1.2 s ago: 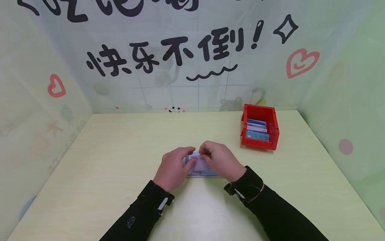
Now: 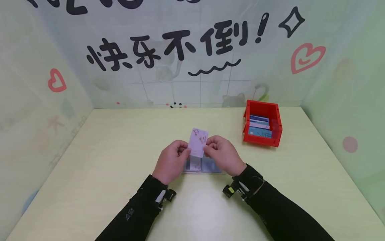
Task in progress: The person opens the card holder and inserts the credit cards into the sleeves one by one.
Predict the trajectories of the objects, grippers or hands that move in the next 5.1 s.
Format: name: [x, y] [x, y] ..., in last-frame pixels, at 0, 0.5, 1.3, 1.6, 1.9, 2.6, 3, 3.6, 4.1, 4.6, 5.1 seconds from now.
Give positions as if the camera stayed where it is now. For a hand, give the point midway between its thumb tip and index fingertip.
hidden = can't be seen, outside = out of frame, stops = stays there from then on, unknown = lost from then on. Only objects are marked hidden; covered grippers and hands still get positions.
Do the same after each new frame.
pink floral card: [198, 143] [207, 147] [207, 156] [206, 157] [207, 158] [207, 160] [206, 159] [203, 158] [201, 158] [199, 158] [197, 159]
left hand: [188, 148] [187, 152] [187, 157] stops
right hand: [201, 146] [210, 145] [210, 152] [209, 152] [209, 154] [210, 156] [209, 154] [205, 155] [203, 153] [201, 153] [199, 154]

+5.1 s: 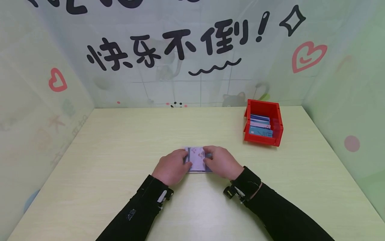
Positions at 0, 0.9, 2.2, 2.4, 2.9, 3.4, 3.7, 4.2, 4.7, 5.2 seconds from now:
left hand: [187, 158] [188, 158] [186, 149] [186, 149] unknown
right hand: [200, 153] [196, 156] [254, 124] [253, 125] [252, 129] [252, 130] [252, 131] [253, 132] [253, 132] [253, 128]

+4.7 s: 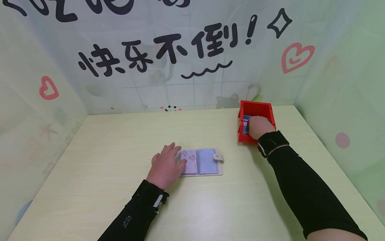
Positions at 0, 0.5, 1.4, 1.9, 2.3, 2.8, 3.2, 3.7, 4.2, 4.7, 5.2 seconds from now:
blue credit card: hidden hidden [235, 131] [211, 150] [201, 156] [191, 157] [191, 158] [192, 158] [193, 158] [195, 159] [198, 160]
right hand: [247, 133] [246, 129] [234, 124] [213, 141] [205, 147] [208, 151] [208, 157] [209, 159] stops

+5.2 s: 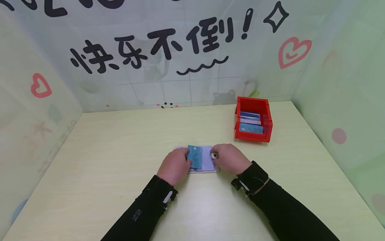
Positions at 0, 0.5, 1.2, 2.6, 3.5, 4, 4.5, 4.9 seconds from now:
blue credit card: [194, 157] [200, 157] [205, 158] [204, 152] [190, 155] [185, 157] stops
left hand: [189, 154] [195, 158] [204, 162] [205, 154] [185, 149] [179, 154] [180, 159] [181, 161]
right hand: [208, 157] [209, 154] [210, 153] [208, 151] [209, 154] [208, 154] [236, 129] [243, 127]

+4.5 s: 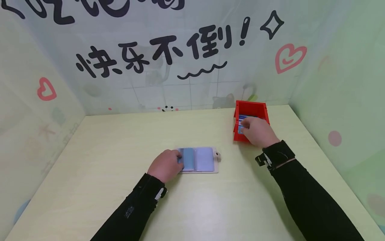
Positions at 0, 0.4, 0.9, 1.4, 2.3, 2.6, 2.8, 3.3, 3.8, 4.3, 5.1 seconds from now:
blue credit card: hidden hidden hidden hidden hidden hidden hidden [244, 121] [217, 144] [198, 157] [193, 143]
left hand: [180, 160] [181, 162] [181, 163] [180, 162] [180, 159] [180, 158] [180, 158] [178, 155] [181, 151] [188, 152] [180, 148]
right hand: [235, 131] [241, 129] [242, 132] [242, 132] [242, 131] [241, 129] [241, 127] [236, 117] [210, 138] [193, 151] [193, 145]

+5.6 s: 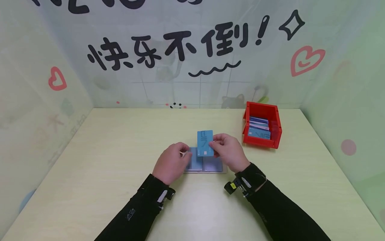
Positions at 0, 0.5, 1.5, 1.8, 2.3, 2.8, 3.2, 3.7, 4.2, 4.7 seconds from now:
blue credit card: [205, 143] [209, 153] [208, 156] [208, 157] [206, 157] [203, 157] [200, 158] [194, 158] stops
left hand: [188, 151] [187, 157] [187, 159] [187, 159] [187, 160] [187, 160] [187, 160] [187, 158] [185, 155] [187, 152]
right hand: [207, 140] [209, 146] [208, 150] [207, 151] [206, 151] [204, 153] [202, 154] [197, 158] [208, 153] [214, 159]

